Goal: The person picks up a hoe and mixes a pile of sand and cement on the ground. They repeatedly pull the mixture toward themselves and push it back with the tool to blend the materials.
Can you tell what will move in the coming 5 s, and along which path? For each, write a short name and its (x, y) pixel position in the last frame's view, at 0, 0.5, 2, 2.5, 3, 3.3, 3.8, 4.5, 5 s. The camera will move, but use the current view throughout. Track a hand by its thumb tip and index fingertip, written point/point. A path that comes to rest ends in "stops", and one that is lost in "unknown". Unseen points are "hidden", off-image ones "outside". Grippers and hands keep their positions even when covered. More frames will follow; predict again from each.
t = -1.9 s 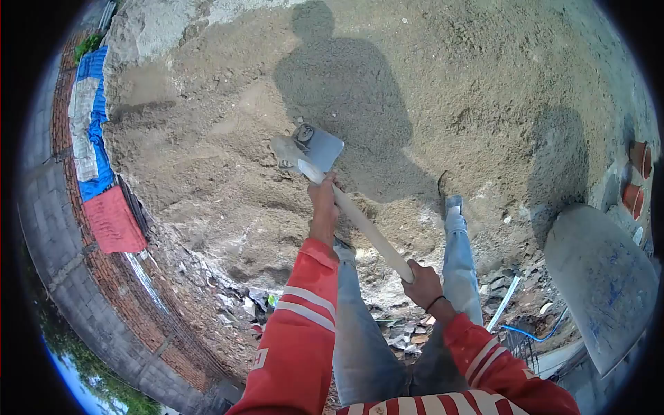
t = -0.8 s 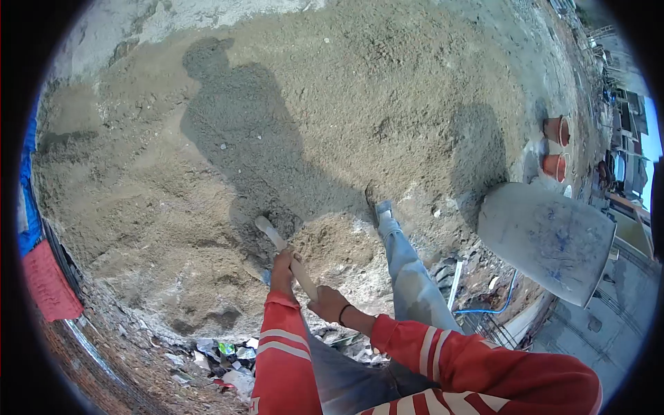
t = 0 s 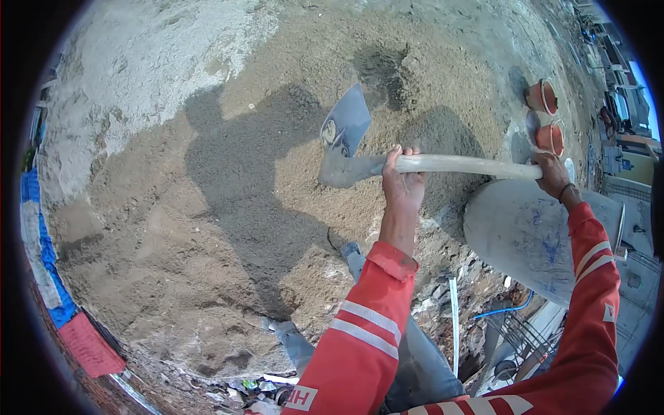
wooden-handled hoe: (415, 163) (222, 314) (327, 276) (199, 332) (265, 337) (255, 336) (295, 210) (262, 323) (178, 311)
left hand: (395, 145)/(397, 144) (207, 296)/(206, 295) (313, 264)/(314, 265) (184, 325)/(184, 325) (283, 333)/(282, 335) (264, 326)/(266, 326) (255, 210)/(261, 214) (247, 311)/(248, 309) (179, 302)/(179, 306)
right hand: (537, 167)/(537, 161) (296, 340)/(291, 332) (414, 264)/(406, 254) (274, 352)/(267, 343) (299, 371)/(301, 362) (278, 365)/(284, 356) (410, 163)/(404, 151) (337, 339)/(331, 331) (218, 330)/(214, 323)

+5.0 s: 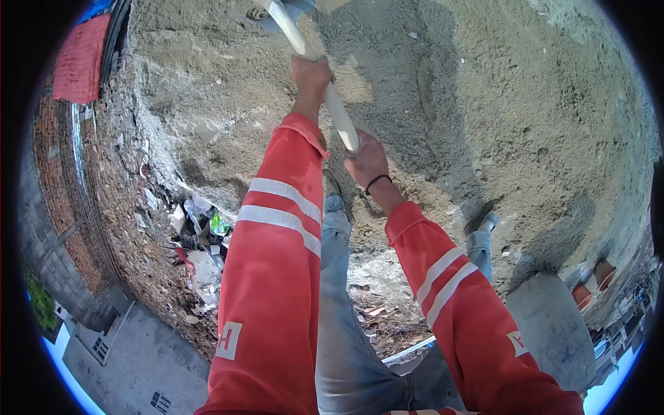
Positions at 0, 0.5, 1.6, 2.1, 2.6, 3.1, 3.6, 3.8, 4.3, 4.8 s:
wooden-handled hoe: (311, 60) (377, 134) (525, 258) (608, 221) (325, 234) (341, 250) (550, 253) (541, 240) (285, 250) (291, 273)
left hand: (325, 54)/(314, 58) (389, 133)/(383, 134) (485, 206)/(485, 210) (623, 209)/(620, 211) (295, 195)/(295, 199) (350, 237)/(351, 242) (553, 241)/(551, 246) (552, 257)/(547, 262) (295, 250)/(284, 247) (301, 247)/(306, 249)
right hand: (347, 147)/(349, 133) (398, 228)/(405, 215) (563, 323)/(563, 309) (625, 288)/(628, 282) (399, 302)/(399, 286) (376, 303)/(381, 300) (594, 317)/(597, 312) (573, 315)/(576, 312) (320, 306)/(322, 304) (316, 332)/(318, 329)

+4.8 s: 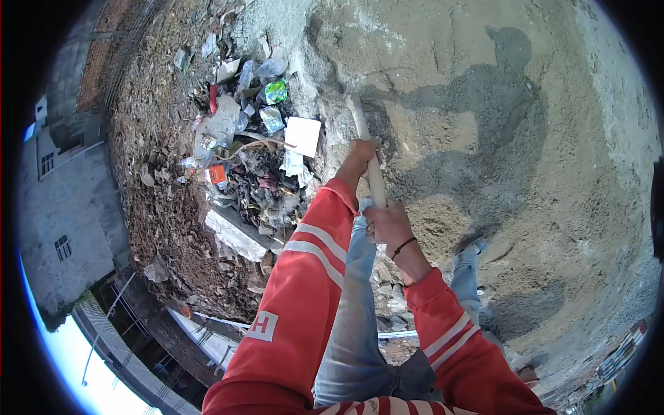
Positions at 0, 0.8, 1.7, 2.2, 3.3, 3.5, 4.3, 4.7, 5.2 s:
wooden-handled hoe: (366, 145) (535, 285) (379, 149) (415, 199) (471, 124) (436, 85) (441, 227) (509, 247) (589, 303)
left hand: (374, 141)/(376, 147) (547, 272)/(545, 273) (389, 146)/(377, 146) (419, 199)/(415, 201) (480, 103)/(472, 98) (442, 84)/(434, 83) (445, 237)/(439, 235) (495, 211)/(492, 212) (603, 298)/(601, 296)
right hand: (365, 208)/(369, 207) (538, 371)/(541, 366) (387, 219)/(393, 212) (414, 263)/(419, 262) (468, 212)/(473, 200) (435, 152)/(437, 143) (424, 287)/(426, 288) (531, 303)/(527, 305) (579, 375)/(584, 372)

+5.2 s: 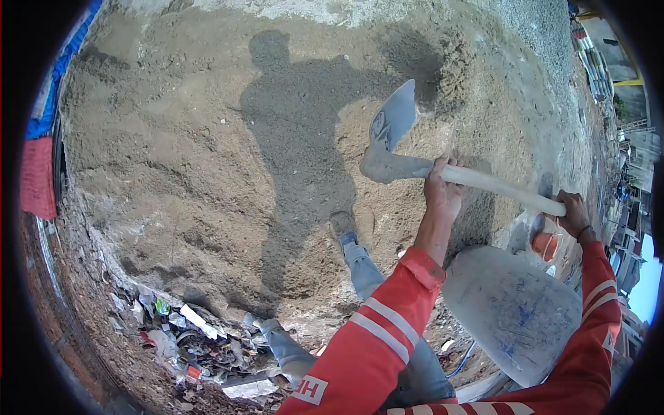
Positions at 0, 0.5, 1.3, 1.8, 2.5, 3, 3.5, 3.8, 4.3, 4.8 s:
wooden-handled hoe: (448, 173) (228, 263) (297, 288) (327, 259) (289, 252) (218, 289) (273, 305) (271, 294) (422, 224) hidden
left hand: (445, 155)/(445, 155) (222, 246)/(222, 246) (306, 288)/(300, 288) (290, 237)/(293, 240) (269, 229)/(269, 230) (227, 280)/(224, 284) (283, 305)/(275, 304) (284, 280)/(288, 283) (411, 202)/(408, 208) unknown
right hand: (560, 211)/(561, 202) (280, 301)/(278, 287) (320, 337)/(327, 332) (400, 288)/(403, 281) (382, 302)/(379, 292) (254, 329)/(255, 321) (303, 354)/(306, 349) (288, 338)/(291, 336) (516, 262)/(519, 256) (170, 176)/(178, 172)

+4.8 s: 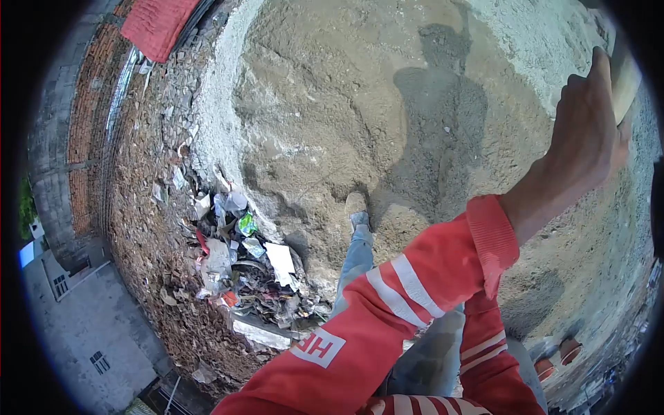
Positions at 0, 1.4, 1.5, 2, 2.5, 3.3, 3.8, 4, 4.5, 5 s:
wooden-handled hoe: (625, 78) (446, 188) (504, 232) (436, 214) (144, 70) (281, 123) (547, 185) (503, 196) (152, 95) (252, 133)
left hand: (607, 110)/(595, 75) (431, 149)/(428, 155) (501, 202)/(497, 207) (431, 179)/(431, 182) (145, 51)/(143, 55) (283, 110)/(282, 111) (549, 156)/(548, 161) (512, 172)/(509, 173) (145, 69)/(147, 69) (270, 146)/(268, 148)
right hand: (494, 211)/(496, 210) (494, 284)/(494, 275) (542, 326)/(547, 320) (486, 304)/(490, 298) (203, 124)/(205, 110) (298, 137)/(312, 137) (606, 265)/(609, 258) (556, 288)/(560, 281) (221, 170)/(226, 154) (256, 168)/(264, 162)

